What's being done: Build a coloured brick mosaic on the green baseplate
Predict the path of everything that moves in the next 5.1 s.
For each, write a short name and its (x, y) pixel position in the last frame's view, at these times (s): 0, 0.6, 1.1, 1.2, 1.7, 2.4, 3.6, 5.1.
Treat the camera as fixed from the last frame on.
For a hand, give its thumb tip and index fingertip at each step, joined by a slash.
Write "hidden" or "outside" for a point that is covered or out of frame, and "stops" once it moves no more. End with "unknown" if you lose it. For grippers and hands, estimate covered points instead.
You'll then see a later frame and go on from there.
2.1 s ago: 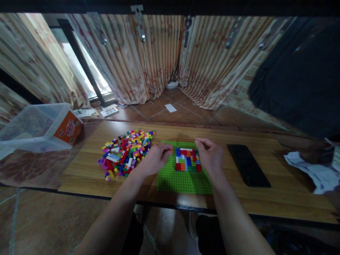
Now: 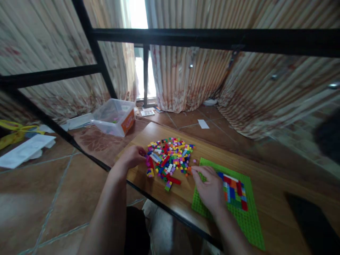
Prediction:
small lilac brick: hidden (188, 161) (213, 172) (214, 173) (191, 180) hidden hidden (188, 175)
small white brick: hidden hidden hidden hidden hidden hidden (171, 168) (239, 184)
left hand: (148, 161)/(147, 158) (186, 162)/(182, 160) (211, 172)/(209, 169) (213, 173)/(210, 170) (184, 150)/(180, 148) (175, 146)/(175, 146) (172, 146)/(172, 146) (194, 157)/(195, 159)
right hand: (194, 171)/(189, 170) (191, 171)/(189, 164) (205, 173)/(202, 166) (207, 174)/(203, 167) (188, 180)/(186, 180) (179, 173)/(175, 168) (168, 170)/(170, 164) (241, 183)/(240, 189)

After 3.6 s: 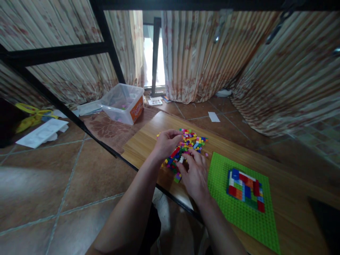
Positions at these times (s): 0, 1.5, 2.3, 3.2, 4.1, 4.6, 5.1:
small white brick: (182, 159) (256, 183) (263, 182) (256, 183) stops
left hand: (185, 137)/(185, 137) (209, 151)/(209, 152) (206, 150)/(206, 153) (206, 151)/(207, 152) (197, 144)/(195, 148) (191, 140)/(191, 140) (192, 140)/(191, 141)
right hand: (179, 162)/(181, 155) (259, 182)/(257, 188) (265, 180)/(263, 184) (259, 181)/(256, 182) (224, 174)/(218, 171) (199, 171)/(196, 167) (197, 169)/(193, 166)

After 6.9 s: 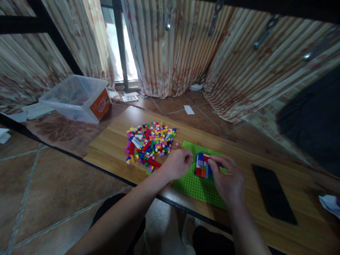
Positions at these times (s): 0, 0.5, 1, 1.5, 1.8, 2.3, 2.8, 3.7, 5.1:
small lilac brick: (207, 160) (201, 163) stops
small orange brick: (173, 152) (173, 152) (173, 152) (173, 152) (173, 152) (173, 152) (173, 153) (213, 158) (207, 162)
left hand: (190, 160)/(194, 163) (198, 159)/(198, 159) (200, 161)/(200, 159) (200, 162)/(198, 160) (196, 155)/(198, 156) (162, 130)/(165, 132) (161, 132)/(165, 134) (188, 153)/(191, 155) (192, 156)/(196, 160)
right hand: (210, 161)/(207, 158) (205, 159)/(209, 154) (204, 159)/(208, 154) (203, 161)/(205, 154) (206, 157)/(211, 151) (177, 158)/(177, 152) (171, 154)/(170, 151) (214, 158)/(214, 155) (208, 164)/(207, 163)

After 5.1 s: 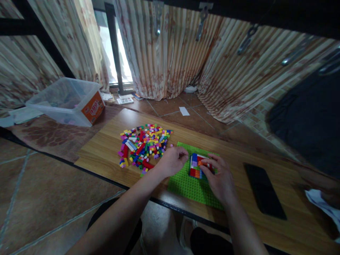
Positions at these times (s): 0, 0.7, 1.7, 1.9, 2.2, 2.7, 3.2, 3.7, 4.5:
long red brick: (150, 167) (150, 167) (150, 167) (150, 167) (150, 167) (150, 167) (151, 167) (167, 162) (162, 164)
left hand: (186, 157)/(190, 161) (187, 158)/(190, 161) (192, 164)/(193, 165) (191, 165)/(192, 166) (188, 163)/(192, 164) (153, 129)/(156, 128) (142, 129)/(144, 125) (154, 136)/(158, 133) (141, 132)/(146, 129)
right hand: (202, 165)/(201, 164) (203, 163)/(203, 160) (199, 158)/(201, 155) (199, 158)/(200, 155) (203, 158)/(202, 154) (165, 160)/(161, 158) (153, 169)/(151, 168) (168, 166)/(167, 165) (164, 168)/(161, 166)

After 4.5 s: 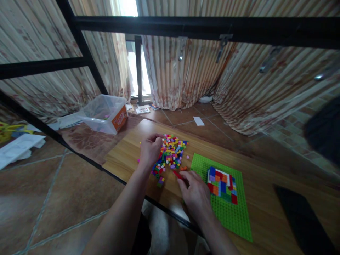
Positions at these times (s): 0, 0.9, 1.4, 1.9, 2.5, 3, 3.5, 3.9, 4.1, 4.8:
long light blue brick: (150, 153) (150, 153) (150, 155) (152, 155) (171, 153) (214, 172) (236, 180) (224, 182) (223, 182) (226, 182)
left hand: (161, 142)/(165, 139) (142, 153)/(145, 150) (147, 158)/(153, 152) (150, 157)/(154, 154) (169, 157)/(167, 160) (212, 175)/(213, 177) (216, 174)/(222, 173) (212, 173)/(214, 170) (214, 176)/(213, 169) (217, 182)/(221, 181)
right hand: (181, 179)/(178, 176) (181, 172)/(177, 171) (181, 173)/(177, 174) (181, 175)/(177, 175) (187, 172)/(182, 169) (221, 174)/(217, 172) (245, 184)/(240, 184) (233, 185)/(230, 184) stops

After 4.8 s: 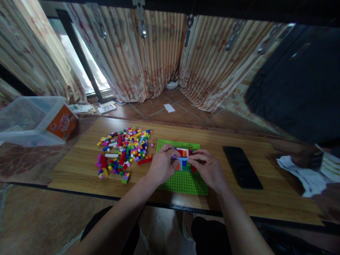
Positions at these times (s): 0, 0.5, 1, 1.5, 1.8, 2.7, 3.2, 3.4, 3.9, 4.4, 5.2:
lime green and lilac brick: (125, 178) (125, 178) (125, 178) (125, 178) (125, 178) (125, 178) (125, 178) (125, 178) (126, 179) (133, 165) (133, 165)
left hand: (177, 161)/(180, 159) (178, 160)/(181, 160) (177, 160)/(180, 160) (177, 160)/(180, 160) (176, 156)/(176, 155) (172, 152)/(174, 155) (122, 130)/(127, 136) (109, 130)/(115, 135) (96, 131)/(101, 134) (119, 154)/(119, 156) (123, 161)/(126, 161)
right hand: (188, 159)/(187, 159) (188, 161)/(187, 160) (189, 160)/(187, 159) (187, 157)/(190, 157) (187, 156)/(190, 157) (199, 146)/(196, 152) (160, 158)/(157, 160) (142, 170)/(138, 171) (124, 183)/(127, 175) (136, 168)/(134, 166) (139, 167)/(136, 168)

